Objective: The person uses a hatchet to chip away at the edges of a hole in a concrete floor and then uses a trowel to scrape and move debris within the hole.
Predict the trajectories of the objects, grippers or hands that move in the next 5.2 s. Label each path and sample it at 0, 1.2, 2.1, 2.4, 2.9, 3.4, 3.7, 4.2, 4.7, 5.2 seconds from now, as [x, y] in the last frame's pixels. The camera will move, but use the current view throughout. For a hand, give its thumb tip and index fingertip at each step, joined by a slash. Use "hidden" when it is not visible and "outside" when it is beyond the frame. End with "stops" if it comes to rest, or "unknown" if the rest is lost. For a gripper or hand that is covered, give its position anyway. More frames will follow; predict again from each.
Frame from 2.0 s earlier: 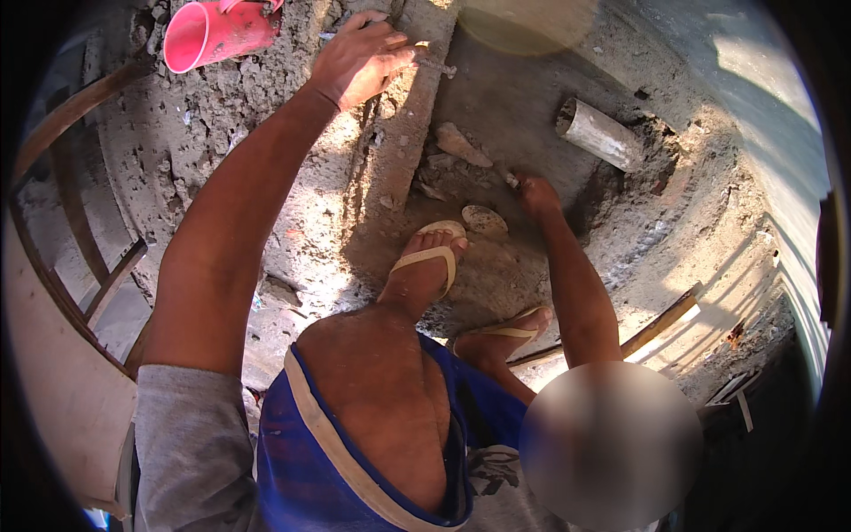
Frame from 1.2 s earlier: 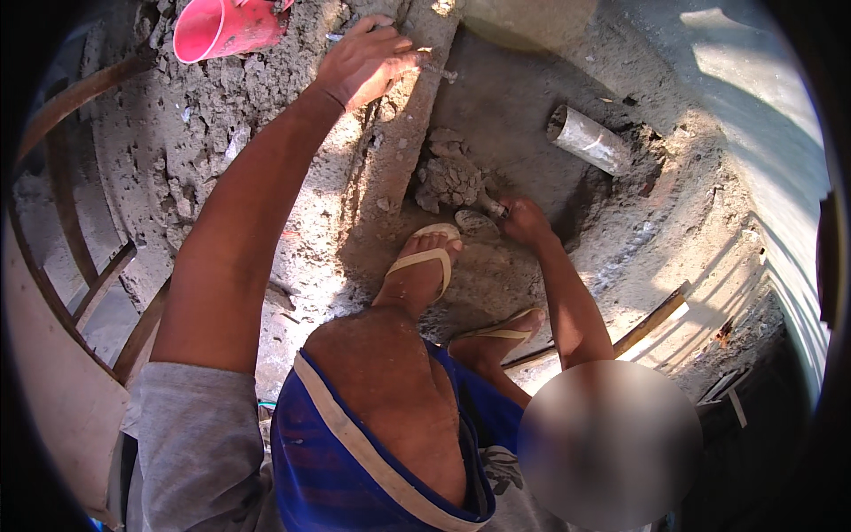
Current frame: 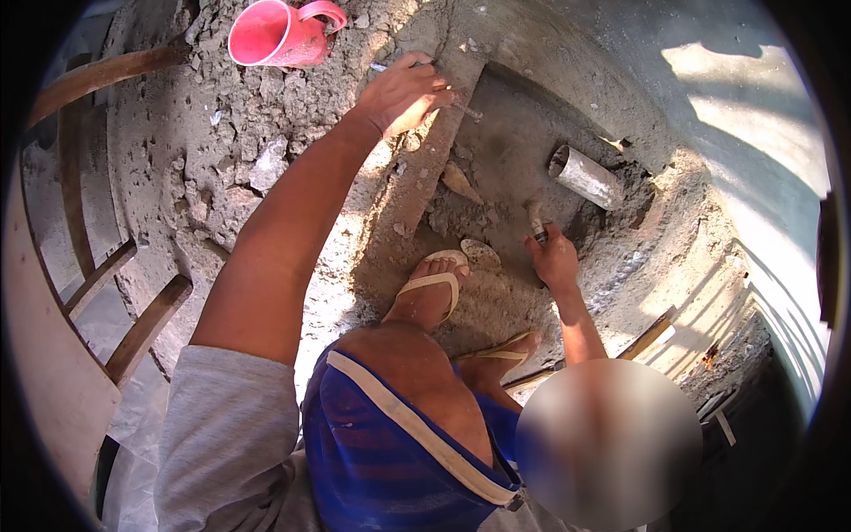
metal trowel: [533, 210] [470, 205] [544, 81] [544, 232] [507, 234] [456, 229] [464, 226] [521, 214] [557, 141] [482, 178]
left hand: [431, 104]/[456, 98] [419, 102]/[442, 95] [421, 97]/[432, 88] [423, 90]/[436, 81] [413, 105]/[438, 95] [418, 102]/[436, 90] [421, 97]/[438, 87] [430, 100]/[443, 89] [425, 88]/[440, 76] [423, 98]/[432, 93]
right hand: [532, 239]/[543, 232] [492, 227]/[489, 207] [541, 128]/[562, 115] [542, 253]/[552, 247] [518, 252]/[517, 250] [478, 242]/[478, 236] [487, 243]/[482, 228] [558, 256]/[555, 234] [549, 202]/[558, 196] [489, 195]/[495, 188]

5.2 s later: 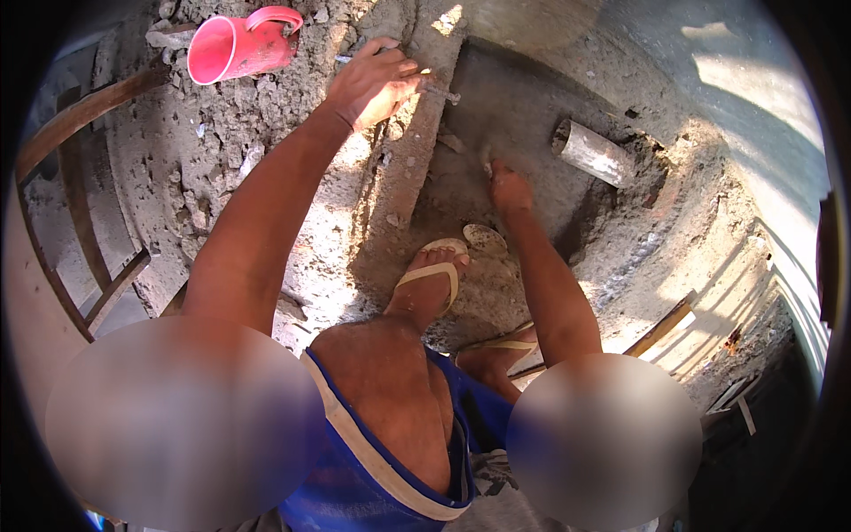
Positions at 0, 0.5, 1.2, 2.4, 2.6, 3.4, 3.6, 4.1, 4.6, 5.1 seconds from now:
metal trowel: [485, 160] [532, 186] [507, 215] [462, 206] [464, 209] [548, 162] [546, 46] [531, 218] [537, 198] [532, 180]
left hand: [404, 83]/[413, 77] [394, 92]/[417, 77] [399, 93]/[426, 80] [401, 81]/[419, 64] [400, 82]/[414, 66] [406, 85]/[419, 76] [414, 70]/[412, 66] [401, 90]/[422, 78] [395, 88]/[410, 77] [385, 90]/[410, 80]
right hand: [493, 177]/[499, 169] [538, 219]/[546, 208] [517, 238]/[520, 227] [492, 221]/[484, 210] [494, 224]/[485, 214] [584, 211]/[584, 197] [512, 35]/[542, 38] [521, 254]/[522, 255] [512, 215]/[512, 216] [506, 187]/[522, 181]

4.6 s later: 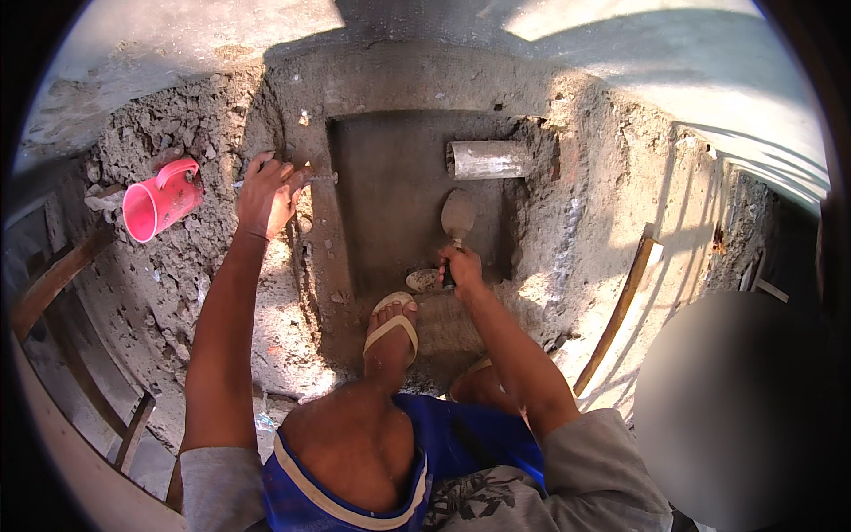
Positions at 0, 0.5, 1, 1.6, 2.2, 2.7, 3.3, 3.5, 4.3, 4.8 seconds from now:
metal trowel: [457, 223] [450, 209] [463, 208] [476, 151] [446, 124] [440, 141] [375, 181] [405, 159] [394, 238] [396, 189]
left hand: [292, 187]/[300, 172] [285, 191]/[300, 175] [283, 190]/[298, 176] [297, 187]/[307, 170] [301, 179]/[316, 160] [305, 181]/[320, 161] [294, 189]/[310, 169] [298, 186]/[312, 170] [295, 185]/[311, 165] [295, 180]/[305, 165]
right hand: [442, 249]/[443, 249] [429, 226]/[442, 214] [444, 220]/[451, 213] [508, 194]/[511, 178] [433, 153]/[437, 153] [430, 172]/[433, 156] [396, 220]/[394, 189] [415, 203]/[414, 171] [416, 273]/[408, 238] [409, 245]/[417, 213]

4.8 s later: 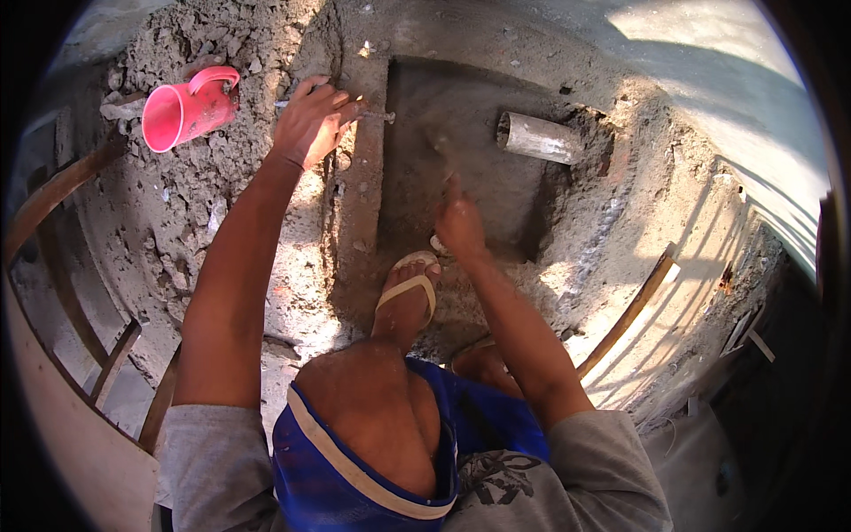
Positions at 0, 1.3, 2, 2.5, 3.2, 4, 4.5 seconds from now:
metal trowel: [441, 146] [463, 220] [478, 203] [466, 167] [437, 139] [434, 195] [435, 213]
right hand: [444, 206]/[458, 176] [467, 253]/[475, 232] [473, 239]/[485, 228] [452, 223]/[468, 196] [447, 183]/[459, 170] [457, 215]/[451, 202] [459, 218]/[451, 211]

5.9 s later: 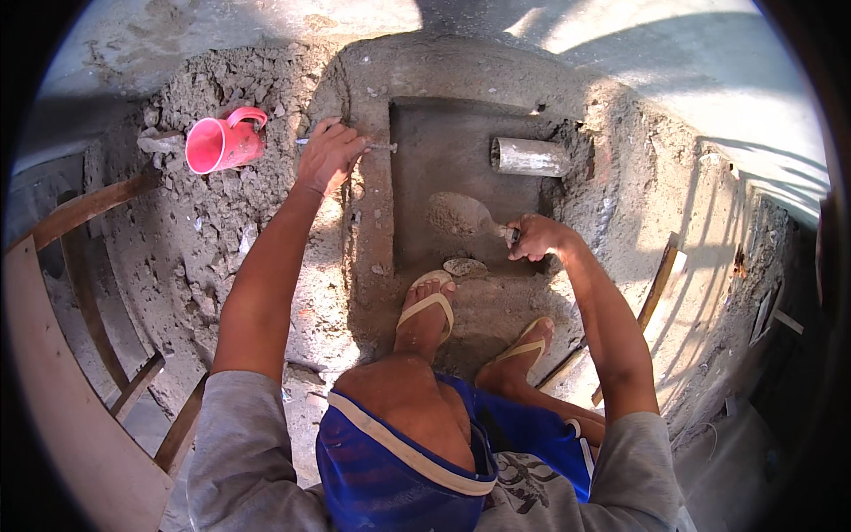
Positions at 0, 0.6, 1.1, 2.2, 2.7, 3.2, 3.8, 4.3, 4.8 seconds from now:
metal trowel: [469, 218] [396, 108] [393, 194] [391, 289] [335, 303] [591, 292] [579, 293] [575, 276] [634, 302]
metal chisel: [364, 145] [340, 297] [348, 346] [358, 339] [363, 315] [369, 290] [389, 227] [419, 280] [365, 286]
left hand: [360, 149]/[371, 139] [349, 302]/[348, 289] [355, 349]/[358, 340] [366, 349]/[368, 342] [365, 348]/[371, 342] [365, 304]/[370, 298] [388, 244]/[392, 234] [414, 301]/[415, 286] [359, 303]/[364, 290]
right hand: [512, 257]/[513, 247] [423, 158]/[426, 150] [439, 231]/[435, 221] [431, 293]/[429, 284] [363, 333]/[367, 328] [590, 346]/[595, 333] [567, 335]/[577, 329] [556, 312]/[563, 303] [567, 351]/[583, 354]

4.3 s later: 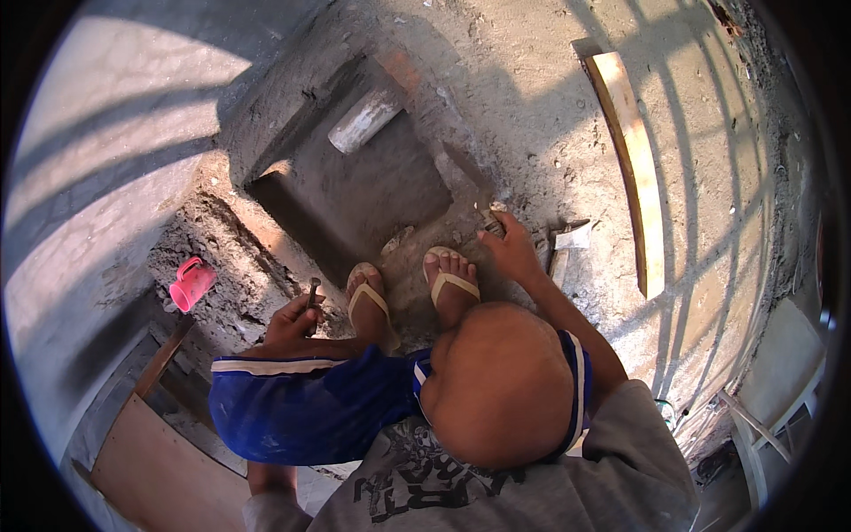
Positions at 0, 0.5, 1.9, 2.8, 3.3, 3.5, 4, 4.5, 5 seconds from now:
metal trowel: [468, 186] [584, 155] [584, 155] hidden hidden hidden hidden hidden hidden
metal chisel: [312, 294] [295, 316] [243, 342] hidden hidden [237, 347] [233, 345] [220, 356] [240, 346]
wooden-handled hatchet: [560, 261] [564, 265] [509, 149] [381, 97] [416, 95] [458, 108] [418, 73] [386, 64] [381, 72]
left hand: [313, 311]/[319, 298] [294, 330]/[299, 318] [227, 344]/[227, 330] [232, 339]/[227, 322] [222, 334]/[220, 319] [221, 338]/[218, 321] [219, 335]/[215, 320] [207, 348]/[210, 334] [230, 338]/[221, 322]
right hand: [486, 230]/[500, 212] [554, 256]/[584, 246] [523, 187]/[537, 184] [425, 155]/[432, 141] [459, 161]/[464, 144] [450, 158]/[450, 147] [425, 146]/[428, 138] [422, 148]/[422, 137] [421, 152]/[423, 139]

